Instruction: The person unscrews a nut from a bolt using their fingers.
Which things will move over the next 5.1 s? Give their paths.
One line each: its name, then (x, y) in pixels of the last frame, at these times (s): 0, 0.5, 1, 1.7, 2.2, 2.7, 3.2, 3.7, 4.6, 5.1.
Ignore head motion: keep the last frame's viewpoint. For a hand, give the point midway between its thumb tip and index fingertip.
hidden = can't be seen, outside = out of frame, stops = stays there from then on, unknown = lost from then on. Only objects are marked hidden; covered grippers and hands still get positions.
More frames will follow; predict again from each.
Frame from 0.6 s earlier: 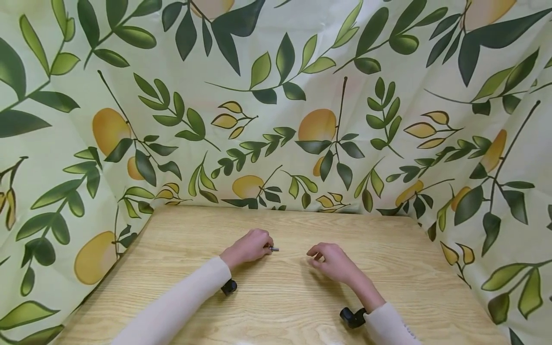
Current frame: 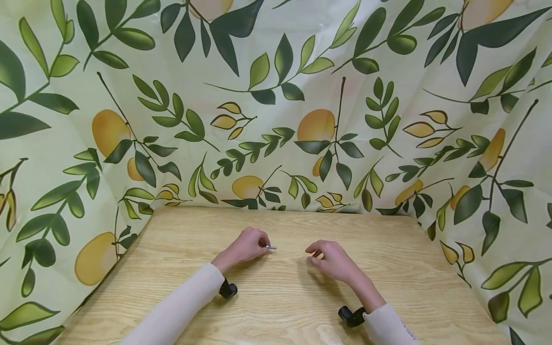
small silver bolt: (271, 247) (270, 249) (279, 251) (280, 255) (283, 255) stops
small silver nut: (268, 247) (267, 249) (278, 251) (280, 255) (282, 255) stops
left hand: (271, 252) (270, 255) (279, 258) (283, 260) stops
right hand: (310, 258) (300, 252) (286, 249) (282, 258) stops

